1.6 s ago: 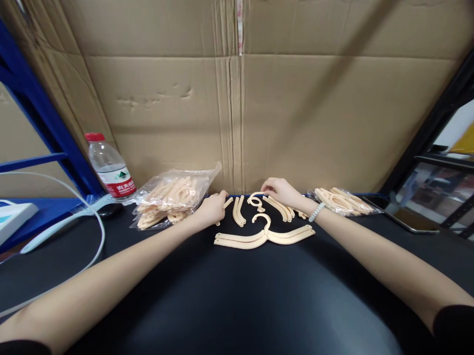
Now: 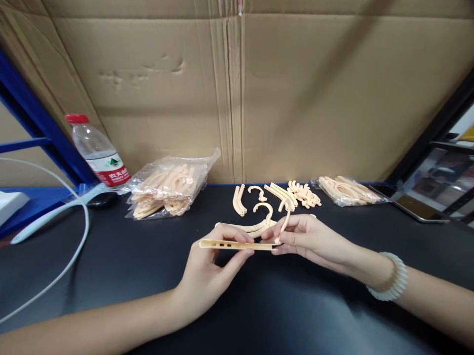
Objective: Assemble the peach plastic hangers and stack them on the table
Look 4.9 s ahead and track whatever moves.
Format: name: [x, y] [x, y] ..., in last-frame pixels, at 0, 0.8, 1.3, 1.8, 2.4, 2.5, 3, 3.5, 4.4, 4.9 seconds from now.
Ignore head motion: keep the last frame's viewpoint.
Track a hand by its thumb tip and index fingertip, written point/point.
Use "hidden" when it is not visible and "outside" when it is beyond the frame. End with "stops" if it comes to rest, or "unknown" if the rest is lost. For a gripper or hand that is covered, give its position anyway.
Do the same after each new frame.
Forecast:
peach hanger arm: [236, 246] [239, 252] [235, 238] [233, 242] [223, 236] [222, 236] [221, 234] [219, 236] [221, 237] [223, 242]
peach hanger hook: [285, 215] [283, 215] [282, 215] [259, 237] [244, 223] [244, 222] [256, 217] [251, 223] [248, 232] [250, 245]
peach hanger arm: [278, 195] [278, 195] [278, 195] [278, 195] [277, 193] [278, 193] [286, 193] [283, 190] [285, 218] [286, 228]
left hand: [249, 249]/[245, 248] [250, 255]/[253, 253] [247, 239]/[241, 236] [269, 257]/[263, 251] [264, 246]/[267, 249] [265, 248]/[265, 247] [265, 249]/[258, 247] [265, 251]/[255, 248] [266, 254]/[256, 251] [268, 263]/[264, 261]
right hand: [276, 238]/[271, 238] [272, 246]/[270, 244] [270, 244]/[271, 245] [266, 249]/[266, 246] [286, 207]/[280, 211] [286, 207]/[279, 209] [295, 188]/[287, 190] [294, 195]/[294, 189] [268, 246]/[269, 230] [269, 256]/[268, 248]

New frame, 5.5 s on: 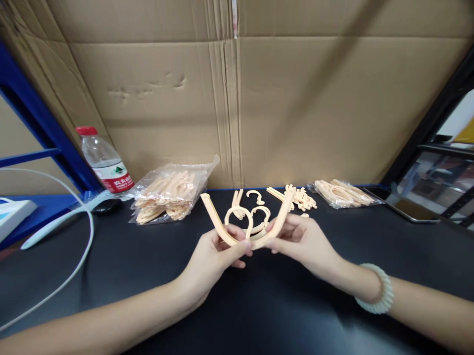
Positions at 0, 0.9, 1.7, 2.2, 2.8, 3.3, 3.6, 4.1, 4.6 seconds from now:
peach hanger arm: [221, 231] [245, 245] [243, 237] [241, 239] [239, 243] stops
peach hanger hook: [241, 213] [271, 211] [268, 212] [269, 214] stops
peach hanger arm: [279, 223] [289, 238] stops
peach hanger arm: [234, 201] [234, 201] [234, 201] [234, 201] [234, 201] [231, 206] [231, 205] [223, 203] [225, 202]
peach hanger hook: [255, 194] [255, 194] [255, 194] [255, 194] [255, 194] [255, 194] [253, 191] [275, 185] [325, 194]
left hand: [255, 242]/[243, 241] [236, 245]/[241, 242] [228, 238]/[238, 234] [228, 237]/[238, 230] [228, 209]/[230, 205] [235, 197]/[232, 193] [235, 198]/[232, 193] [228, 199]/[226, 194] [233, 198]/[234, 195]
right hand: [265, 243]/[266, 230] [301, 236]/[304, 228] [298, 232]/[293, 222] [294, 218]/[293, 219] [280, 202]/[285, 207] [254, 199]/[258, 200] [255, 191]/[258, 192] [268, 195]/[279, 203] [287, 206]/[288, 205]

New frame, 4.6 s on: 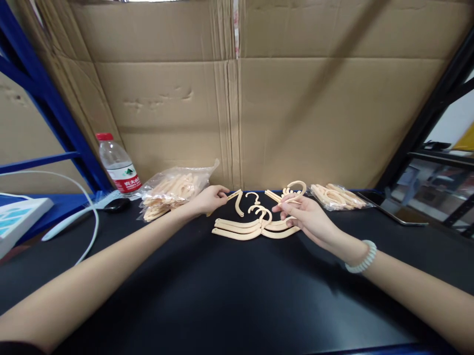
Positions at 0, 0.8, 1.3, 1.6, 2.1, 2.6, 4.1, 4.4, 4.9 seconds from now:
peach hanger arm: [224, 200] [235, 227] [237, 233] [239, 237] [237, 229] [238, 227] [228, 229] stops
peach hanger hook: [296, 188] [256, 201] [252, 211] [254, 213] [256, 208] [261, 209] [242, 212] stops
peach hanger arm: [274, 197] [274, 197] [274, 197] [274, 197] [274, 197] [274, 197] [275, 202] [262, 195] [278, 197]
left hand: [233, 198]/[234, 196] [235, 226]/[235, 225] [240, 232]/[240, 231] [245, 240]/[244, 238] [243, 226]/[239, 227] [251, 228]/[243, 224] [262, 241]/[252, 241] stops
right hand: [279, 205]/[282, 204] [267, 232]/[268, 236] [263, 238]/[264, 242] [261, 243]/[267, 247] [265, 237]/[268, 239] [261, 242]/[269, 244] [288, 196]/[283, 195] [281, 204]/[278, 211] [275, 215]/[273, 216]

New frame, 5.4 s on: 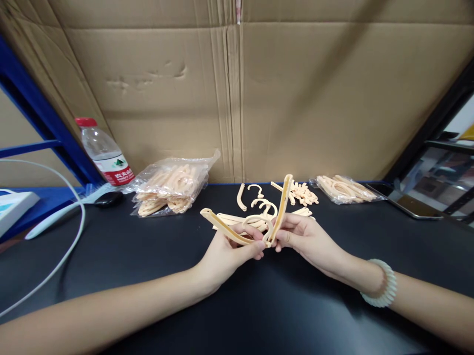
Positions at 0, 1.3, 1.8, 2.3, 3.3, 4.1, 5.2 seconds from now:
peach hanger arm: [230, 234] [230, 228] [226, 225] [241, 239] [242, 229] stops
peach hanger hook: [259, 223] [256, 213] [264, 219] [273, 216] [270, 208] [271, 208] [273, 213]
peach hanger arm: [282, 210] [282, 212] [290, 230] [289, 239] [285, 226] [288, 227] [308, 223]
left hand: [272, 244]/[263, 243] [270, 240]/[262, 239] [250, 229]/[241, 228] [227, 236]/[227, 240] [224, 234]/[237, 228] [224, 234]/[239, 229] [241, 190]/[236, 185]
right hand: [274, 234]/[269, 230] [267, 241]/[268, 238] [299, 232]/[302, 225] [300, 237]/[305, 236] [298, 219]/[298, 221] [307, 212]/[310, 216] [252, 187]/[256, 185]

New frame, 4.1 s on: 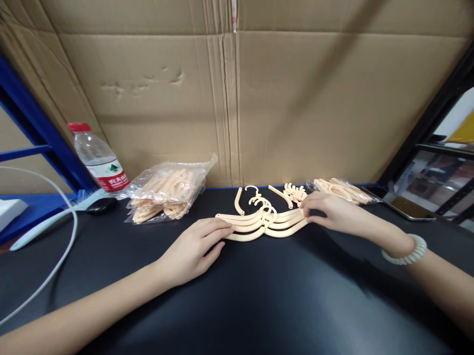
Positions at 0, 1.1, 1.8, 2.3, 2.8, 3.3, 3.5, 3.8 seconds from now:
peach hanger arm: [287, 233] [307, 228] stops
peach hanger arm: [237, 201] [235, 201] [235, 224] [232, 242] [234, 256] [235, 257] [233, 247] [235, 247]
peach hanger hook: [253, 189] [252, 190] [278, 183] [275, 216] [272, 223] [274, 225] [276, 225] [272, 222]
left hand: [222, 241]/[237, 235] [239, 195]/[234, 189] [238, 216]/[236, 220] [241, 245]/[235, 244] [243, 258]/[242, 257] [248, 258]/[244, 259] [247, 246]/[235, 243] [249, 243]/[237, 234]
right hand: [305, 217]/[308, 221] [250, 191]/[254, 189] [273, 196]/[282, 207] [270, 237]/[267, 242] [268, 245]/[264, 249] [268, 246]/[271, 250] [268, 249]/[269, 251] [268, 248]/[267, 246]

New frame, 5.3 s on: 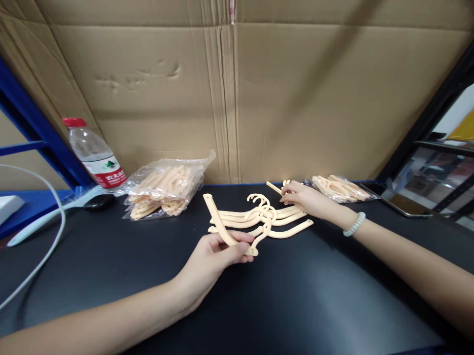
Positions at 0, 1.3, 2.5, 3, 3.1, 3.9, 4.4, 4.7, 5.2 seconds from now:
peach hanger arm: [287, 220] [287, 220] [287, 220] [287, 220] [287, 220] [287, 220] [287, 220] [283, 221] [275, 218]
peach hanger arm: [238, 235] [238, 235] [238, 235] [238, 235] [238, 235] [238, 235] [238, 235] [245, 231] [240, 223]
peach hanger arm: [290, 232] [290, 232] [290, 232] [290, 232] [290, 232] [290, 232] [290, 232] [284, 229] [273, 223]
peach hanger arm: [222, 231] [216, 237] [218, 243] [213, 233] [215, 233] [241, 242] [241, 238] [242, 240] [239, 230]
peach hanger hook: [261, 225] [239, 220] [240, 236] [234, 216] [236, 214] [265, 215] [264, 210] [266, 212] [261, 207]
peach hanger arm: [280, 191] [278, 209] [262, 229] [278, 235] [281, 235] [290, 239] [286, 233] [283, 235] [273, 228]
left hand: [256, 245]/[256, 240] [256, 251]/[250, 250] [259, 259]/[247, 259] [248, 241]/[234, 242] [241, 235]/[228, 236] [231, 242]/[233, 246] [227, 236]/[226, 241] [238, 248]/[245, 230] [229, 231]/[240, 214]
right hand: [286, 200]/[280, 206] [264, 238]/[262, 228] [255, 262]/[253, 255] [272, 243]/[274, 236] [285, 238]/[287, 232] [302, 236]/[300, 240] [303, 228]/[304, 234] [285, 231]/[280, 216] [270, 231]/[273, 206]

